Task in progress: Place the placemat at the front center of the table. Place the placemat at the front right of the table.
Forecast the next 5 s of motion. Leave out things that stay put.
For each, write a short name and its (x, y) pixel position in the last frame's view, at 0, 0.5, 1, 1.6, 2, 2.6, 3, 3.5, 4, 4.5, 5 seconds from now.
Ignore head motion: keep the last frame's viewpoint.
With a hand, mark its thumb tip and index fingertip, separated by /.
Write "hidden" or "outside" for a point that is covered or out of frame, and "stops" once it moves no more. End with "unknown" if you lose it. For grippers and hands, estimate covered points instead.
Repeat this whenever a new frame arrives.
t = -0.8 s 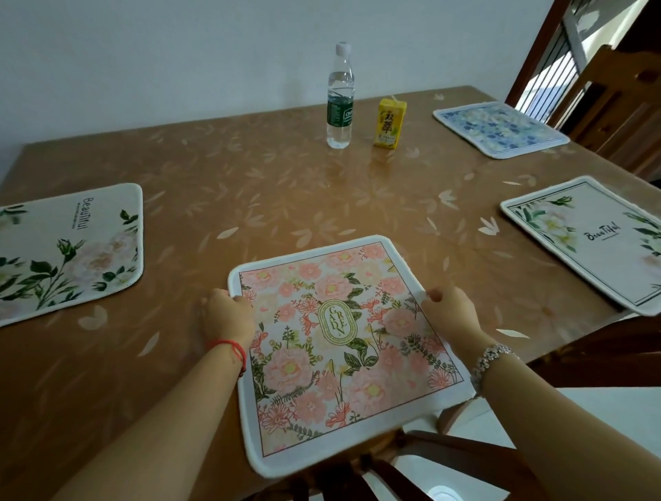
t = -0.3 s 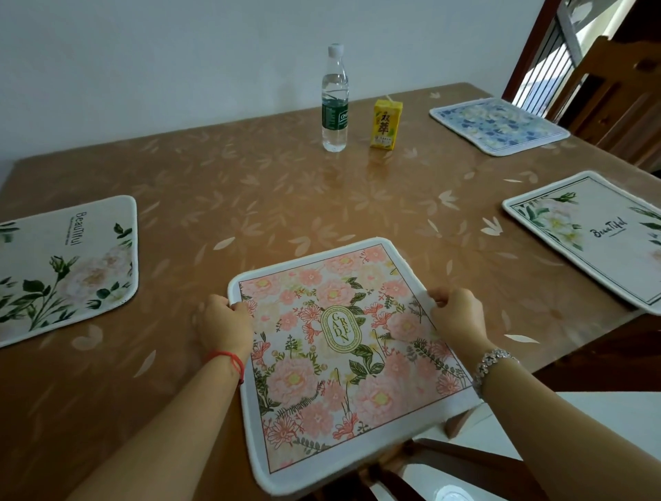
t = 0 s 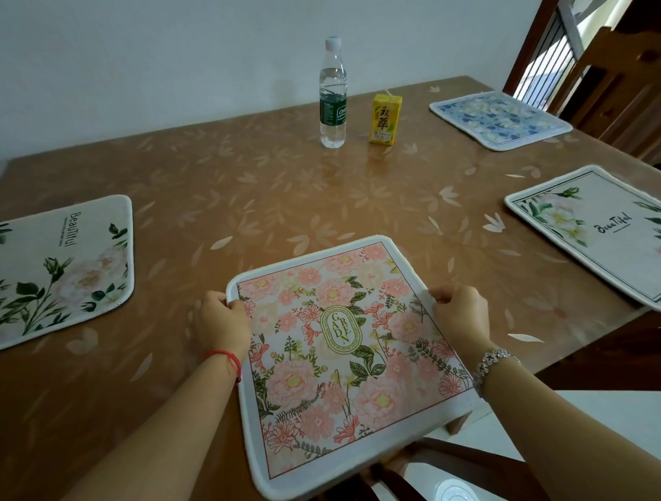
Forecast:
pink floral placemat: (341, 330) (341, 330) (303, 317) stops
white "Beautiful" placemat with dark border: (612, 224) (612, 224) (612, 224) (612, 224) (612, 224) (608, 228) (597, 230) (588, 228) (593, 229) (585, 172) (585, 172)
left hand: (228, 300)/(230, 303) (230, 293)/(228, 294) (309, 214)/(302, 209) (535, 170)/(509, 167) (553, 199)/(524, 194) (509, 204)/(490, 205) (500, 195)/(497, 195) (492, 194)/(485, 194) (488, 191)/(486, 193) (496, 140)/(484, 142) (495, 141)/(476, 131)
right hand: (450, 305)/(432, 290) (441, 299)/(429, 290) (504, 243)/(497, 228) outside outside outside (645, 205)/(646, 204) (643, 196)/(638, 202) (640, 194)/(638, 198) (624, 131)/(612, 129) (564, 125)/(559, 120)

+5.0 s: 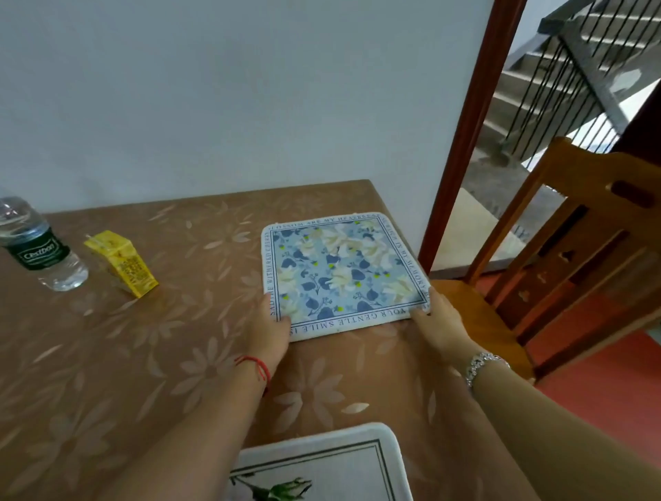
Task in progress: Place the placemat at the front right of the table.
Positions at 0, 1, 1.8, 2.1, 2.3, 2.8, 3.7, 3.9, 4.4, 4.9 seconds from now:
white "Beautiful" placemat with dark border: (320, 473) (320, 473) (320, 473) (320, 473) (320, 473) (320, 473) outside outside outside outside
left hand: (287, 317)/(274, 291) (271, 320)/(270, 294) (279, 318)/(269, 308) (275, 315)/(268, 305) (287, 324)/(275, 311) (275, 326)/(275, 318) (269, 433)/(265, 433) (269, 431)/(264, 434) (259, 444)/(254, 447) (259, 443)/(259, 441)
right hand: (412, 306)/(422, 288) (443, 300)/(443, 295) (443, 301)/(444, 298) (442, 301)/(441, 299) (429, 303)/(432, 294) (396, 310)/(413, 286) (348, 414)/(359, 419) (347, 416)/(359, 420) (354, 427)/(351, 424) (348, 419)/(345, 412)

